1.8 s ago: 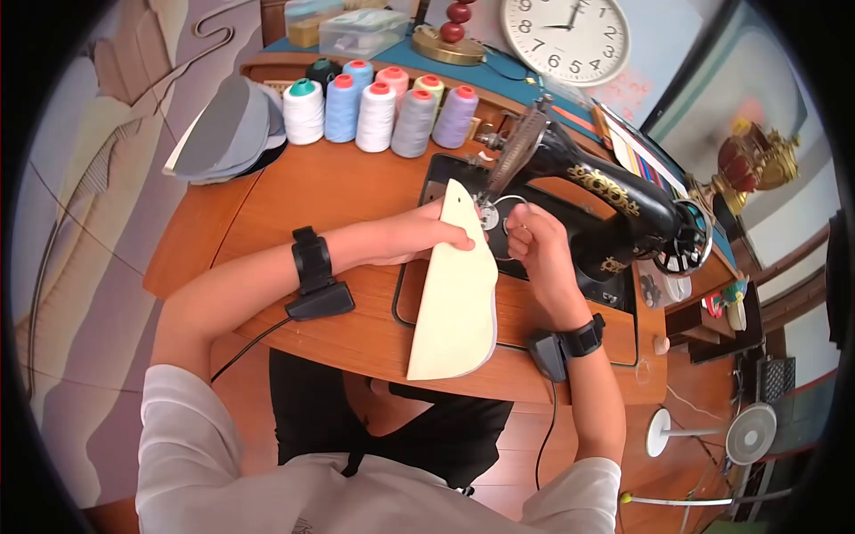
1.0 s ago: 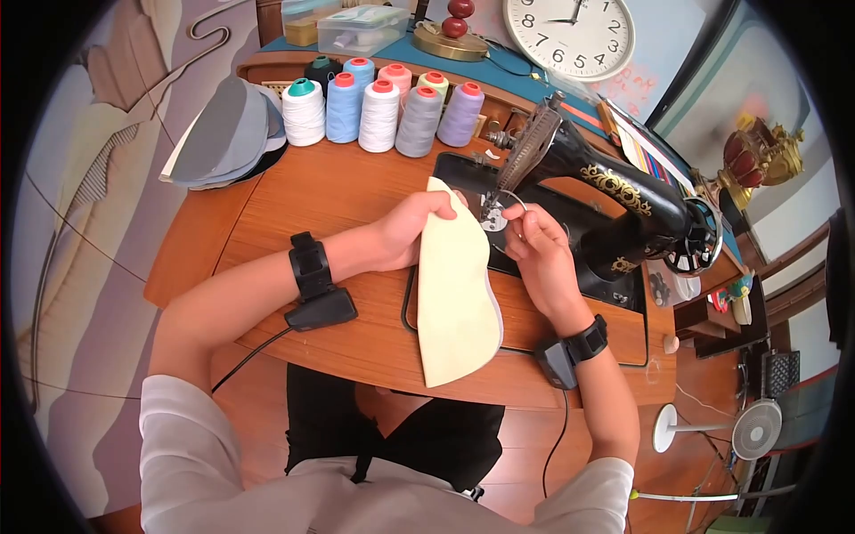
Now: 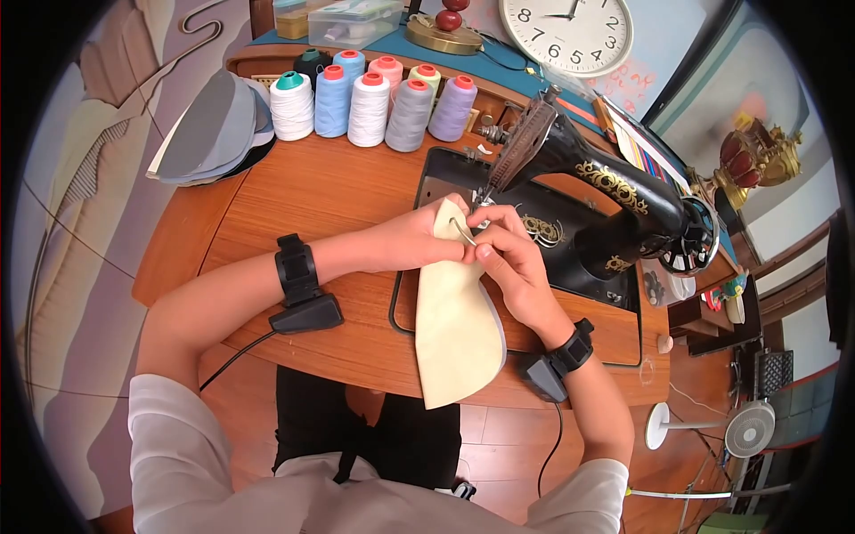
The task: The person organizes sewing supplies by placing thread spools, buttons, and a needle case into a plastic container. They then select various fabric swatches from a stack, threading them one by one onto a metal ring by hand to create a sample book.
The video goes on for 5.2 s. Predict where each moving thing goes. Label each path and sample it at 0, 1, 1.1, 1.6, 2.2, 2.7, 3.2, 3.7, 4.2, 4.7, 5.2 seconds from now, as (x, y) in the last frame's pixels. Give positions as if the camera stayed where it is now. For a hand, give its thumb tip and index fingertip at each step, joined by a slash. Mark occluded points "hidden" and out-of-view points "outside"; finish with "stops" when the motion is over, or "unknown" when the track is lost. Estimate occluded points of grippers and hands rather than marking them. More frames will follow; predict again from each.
metal binder ring: (464, 231) (491, 217) (495, 218) (497, 203) (492, 237) (492, 252) (490, 247) (496, 221) (501, 222) (510, 229) (499, 232)
left hand: (475, 255)/(463, 233) (471, 203)/(473, 216) (473, 210)/(477, 220) (469, 212)/(473, 213) (465, 219)/(469, 222) (465, 221)/(475, 222) (463, 220)/(475, 214) (465, 219)/(467, 224) (470, 242)/(480, 225) (468, 241)/(487, 224) (467, 236)/(486, 217)
right hand: (479, 248)/(471, 263) (490, 228)/(491, 214) (489, 224)/(493, 208) (498, 230)/(491, 221) (499, 239)/(480, 238) (496, 248)/(485, 254) (488, 249)/(482, 248) (485, 237)/(489, 215) (486, 233)/(494, 207) (490, 234)/(504, 223) (483, 238)/(504, 224)

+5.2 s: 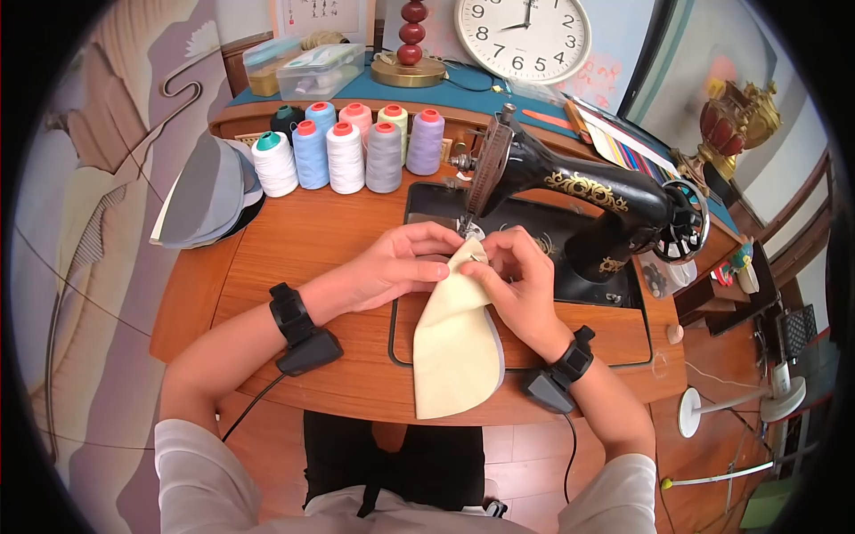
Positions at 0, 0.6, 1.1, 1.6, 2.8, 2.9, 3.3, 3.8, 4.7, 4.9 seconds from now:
metal binder ring: (478, 258) (474, 249) (472, 242) (467, 239) (457, 239) (460, 238) (460, 240) (459, 241) (482, 238) (480, 239)
pale yellow fabric swatch: (457, 339) (454, 339) (454, 343) (451, 345) (454, 347) (453, 347) (452, 349) (452, 350) (474, 355) (474, 350)
dark gray fabric swatch: (192, 188) (192, 188) (192, 188) (192, 188) (192, 188) (192, 188) (192, 188) (197, 196) (414, 289) (413, 301)
left hand: (446, 268)/(464, 246) (444, 266)/(462, 245) (447, 268)/(467, 246) (446, 271)/(465, 251) (445, 249)/(456, 239) (451, 242)/(462, 231) (251, 182)/(239, 167) (211, 177)/(186, 158) (481, 281)/(505, 225) (465, 282)/(498, 233)
right hand: (464, 267)/(482, 249) (480, 257)/(480, 246) (479, 255)/(486, 249) (475, 254)/(474, 238) (475, 269)/(469, 261) (480, 269)/(473, 262) (474, 269)/(471, 261) (471, 270)/(470, 264) (485, 271)/(491, 253) (487, 267)/(493, 254)

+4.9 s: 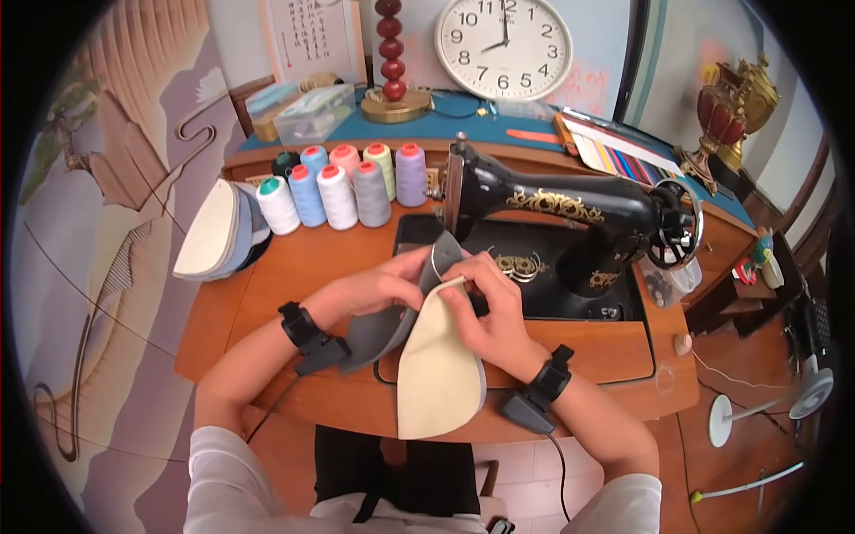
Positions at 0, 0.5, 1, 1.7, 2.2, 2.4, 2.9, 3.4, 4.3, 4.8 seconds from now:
dark gray fabric swatch: (386, 324) (376, 332) stops
left hand: (430, 306)/(467, 258) (428, 291)/(447, 253) (419, 288)/(438, 243) (417, 284)/(438, 245) (424, 297)/(448, 256) (421, 264)/(438, 253) (426, 263)/(435, 258) (420, 258)/(429, 258) (420, 254)/(424, 257) (421, 256)/(438, 257)
right hand: (449, 291)/(452, 279) (448, 289)/(447, 279) (446, 290)/(445, 279) (448, 285)/(449, 277) (448, 276)/(455, 255) (448, 277)/(452, 260) stops

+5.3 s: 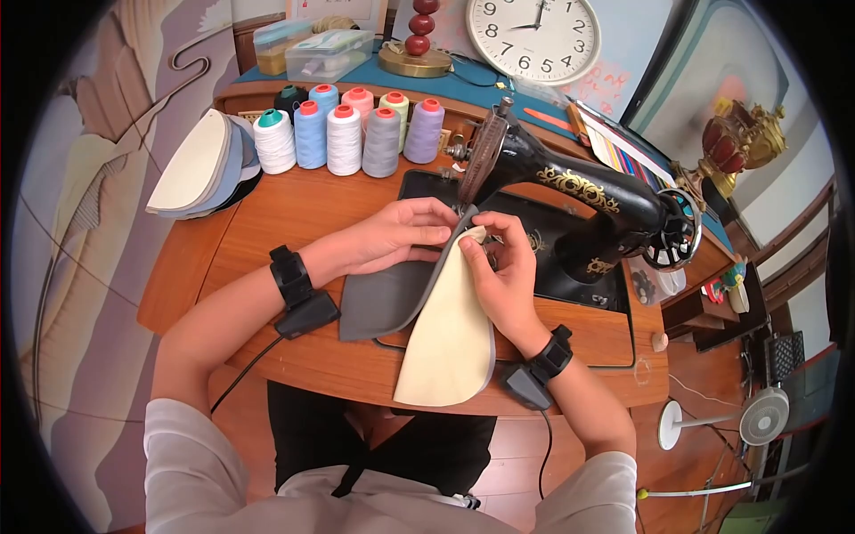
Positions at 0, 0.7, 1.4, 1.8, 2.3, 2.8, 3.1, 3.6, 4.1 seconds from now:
dark gray fabric swatch: (389, 294) (388, 293) (378, 280) (377, 278) (377, 278) (378, 278) (380, 279) (391, 316) (385, 287)
cream white fabric swatch: (190, 163) (190, 163) (190, 163) (190, 163) (177, 173) (191, 162) (236, 178) (379, 231) (413, 200)
left hand: (447, 229)/(455, 225) (444, 237)/(458, 223) (283, 108)/(265, 99) (246, 108)/(230, 110) (218, 132)/(208, 129) (208, 126)/(199, 110) (224, 116)/(215, 106) (371, 127)/(374, 124) (388, 154)/(409, 123)

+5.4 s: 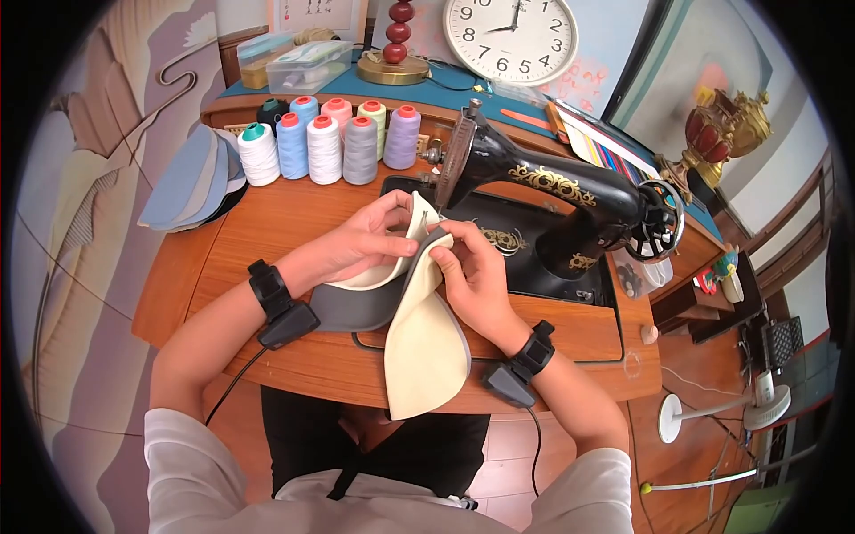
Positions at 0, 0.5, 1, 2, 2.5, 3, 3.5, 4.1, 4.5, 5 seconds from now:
metal binder ring: (432, 222) (432, 224) (437, 222) (434, 224) (433, 225) (430, 232) (437, 225) (446, 216) (452, 210) (451, 208)
pale yellow fabric swatch: (426, 339) (425, 340) (426, 337) (423, 333) (422, 331) (423, 336) (422, 332) (420, 328) stops
cream white fabric swatch: (385, 262) (380, 267) (382, 267) (382, 273) (381, 273) (379, 278) (376, 275) (373, 278) (367, 254) (352, 252)
left hand: (415, 244)/(425, 210) (414, 247)/(419, 215) (414, 245)/(432, 205) (412, 223)/(418, 218) (409, 217)/(416, 215) (410, 218)/(419, 216) (411, 221)/(425, 205) (420, 238)/(435, 226) (426, 247)/(439, 219) (432, 254)/(445, 223)
right hand: (433, 251)/(434, 229) (434, 252)/(430, 231) (438, 247)/(441, 228) (439, 245)/(436, 218) (451, 244)/(441, 223) (445, 247)/(436, 228) (440, 245)/(440, 223) (445, 239)/(450, 218) (451, 236)/(462, 201) (452, 238)/(458, 204)

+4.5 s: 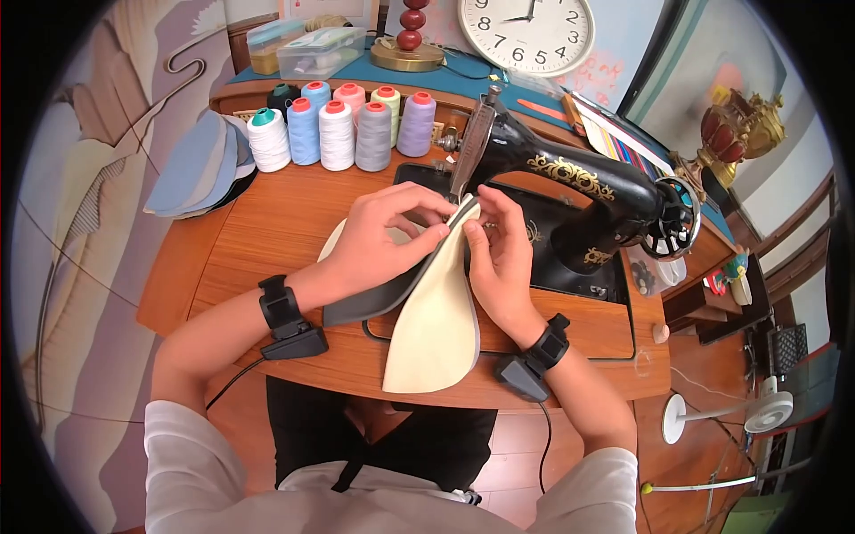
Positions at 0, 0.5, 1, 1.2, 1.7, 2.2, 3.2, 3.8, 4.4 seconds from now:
metal binder ring: (469, 199) (468, 197) (462, 200) (458, 206) (463, 202) (463, 202) (460, 207) (448, 205) (442, 210)
cream white fabric swatch: (381, 242) (366, 238) (370, 243) (371, 243) (379, 247) (378, 247) (371, 268) (391, 269) (389, 269)
blue fabric swatch: (184, 164) (184, 164) (184, 164) (184, 164) (197, 169) outside (456, 232) (408, 233) (401, 239)
left hand: (442, 236)/(455, 207) (448, 244)/(461, 211) (283, 122)/(284, 126) (201, 127)/(193, 116) (200, 147)/(187, 130) (216, 51)/(211, 30) (428, 243)/(463, 204) (425, 226)/(450, 186) (428, 212)/(439, 187)
right hand: (467, 225)/(479, 190) (468, 227)/(475, 193) (460, 231)/(464, 213) (460, 232)/(464, 213) (464, 234)/(468, 213) (466, 234)/(468, 213) (463, 237)/(466, 217) (458, 238)/(454, 213) (454, 240)/(446, 220)

